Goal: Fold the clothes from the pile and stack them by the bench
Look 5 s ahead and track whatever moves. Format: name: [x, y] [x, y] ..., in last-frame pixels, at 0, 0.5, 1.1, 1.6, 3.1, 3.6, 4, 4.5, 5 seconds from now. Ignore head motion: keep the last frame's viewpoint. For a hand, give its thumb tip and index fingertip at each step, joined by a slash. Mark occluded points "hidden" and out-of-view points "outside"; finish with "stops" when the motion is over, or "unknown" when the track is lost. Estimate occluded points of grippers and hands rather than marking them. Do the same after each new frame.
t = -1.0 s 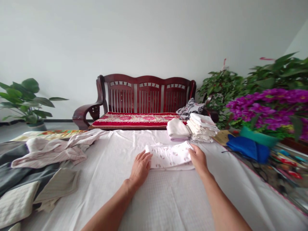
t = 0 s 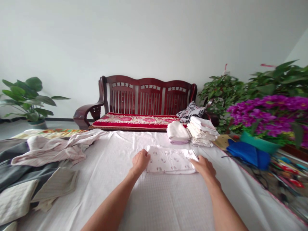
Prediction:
white printed garment: [170, 160] [146, 159] [142, 163] stops
left hand: [148, 155]/[147, 156] [121, 151]/[121, 149] [121, 170]/[122, 166] [120, 176]/[122, 169] [122, 174]/[125, 169] [115, 172]/[122, 170] [113, 174]/[120, 174] [112, 177]/[118, 178] [118, 177]/[118, 179]
right hand: [191, 158]/[196, 160] [168, 154]/[170, 149] [169, 168]/[162, 166] [165, 168]/[160, 164] [164, 160]/[160, 159] [167, 164]/[160, 161] [168, 167]/[163, 168] [168, 169]/[163, 171] [170, 169]/[164, 171]

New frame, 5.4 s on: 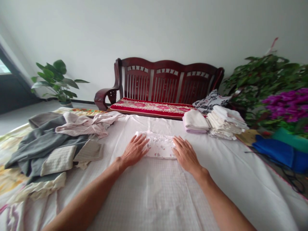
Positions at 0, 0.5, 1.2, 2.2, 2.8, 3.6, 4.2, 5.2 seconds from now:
white printed garment: [160, 146] [157, 146] [156, 145] [170, 143] [174, 144] [169, 145] [169, 143] [171, 143]
left hand: [148, 149]/[149, 141] [137, 143]/[136, 137] [137, 139]/[135, 141] [162, 141]/[166, 138] [171, 152]/[172, 142] [154, 140]/[157, 138] [157, 155]/[162, 149] [167, 155]/[168, 150]
right hand: [174, 148]/[172, 139] [177, 148]/[175, 141] [156, 151]/[156, 141] [177, 143]/[173, 141] [181, 146]/[180, 140] [181, 146]/[181, 139] [175, 155]/[171, 151] [186, 152]/[175, 143]

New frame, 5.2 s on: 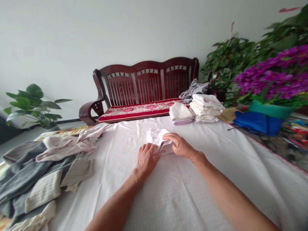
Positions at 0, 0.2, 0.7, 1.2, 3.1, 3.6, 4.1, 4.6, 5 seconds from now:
white printed garment: [159, 140] [158, 140] [159, 140] [160, 141] [161, 142] [170, 107] [179, 107] [180, 108] [178, 110]
left hand: [158, 153]/[158, 148] [159, 152]/[158, 144] [149, 153]/[152, 145] [150, 156]/[155, 150] [149, 144]/[144, 136] [145, 141]/[141, 134] stops
right hand: [174, 145]/[162, 139] [165, 140]/[160, 139] [163, 139]/[161, 139] [170, 143]/[167, 143] [167, 139]/[167, 135] [175, 103]/[175, 100] [183, 103]/[184, 102] [184, 105]/[185, 103] [180, 103]/[181, 98]

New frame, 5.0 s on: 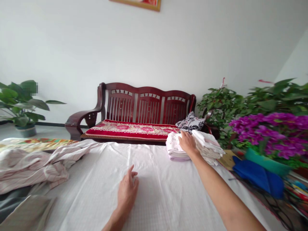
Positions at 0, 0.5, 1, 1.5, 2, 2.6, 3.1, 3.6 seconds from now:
pink striped pants: [31, 168] [31, 168] [31, 168] [31, 168] [26, 167] [79, 161] [114, 183] [119, 182]
left hand: [135, 179]/[133, 167] [135, 179]/[134, 166] [135, 180]/[136, 166] [133, 192]/[139, 178] [51, 178]/[60, 168] [99, 165]/[102, 159] [102, 175]/[107, 163] [94, 175]/[92, 162]
right hand: [180, 136]/[181, 131] [176, 144]/[177, 140] [168, 160]/[166, 153] [152, 183]/[151, 173] [153, 181]/[151, 174] [156, 181]/[153, 174] [158, 179]/[154, 176] [158, 182]/[155, 180]

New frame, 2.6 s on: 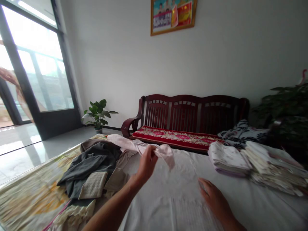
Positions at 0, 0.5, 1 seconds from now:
pink striped pants: [147, 150] [165, 175] [166, 177]
left hand: [157, 156]/[158, 152] [155, 166]/[157, 158] [148, 166]/[145, 156]

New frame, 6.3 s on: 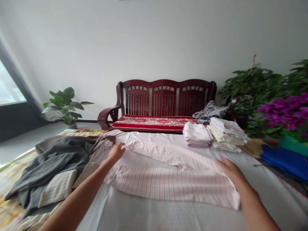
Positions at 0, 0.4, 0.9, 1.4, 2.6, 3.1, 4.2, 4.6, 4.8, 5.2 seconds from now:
left hand: [123, 149]/[125, 145] [131, 144]/[133, 142] [135, 150]/[136, 143] [147, 166]/[148, 166] [169, 153]/[166, 145] [136, 142]/[135, 139] [145, 145]/[144, 140] [140, 148]/[141, 146] [143, 161]/[144, 160] [143, 172]/[143, 172]
right hand: [213, 160]/[215, 158] [215, 158]/[211, 152] [215, 160]/[213, 155] [179, 198]/[178, 197] [207, 171]/[200, 165] [210, 163]/[205, 159] [196, 158]/[194, 152] [213, 160]/[213, 156] [219, 164]/[223, 168] [220, 168]/[226, 172]

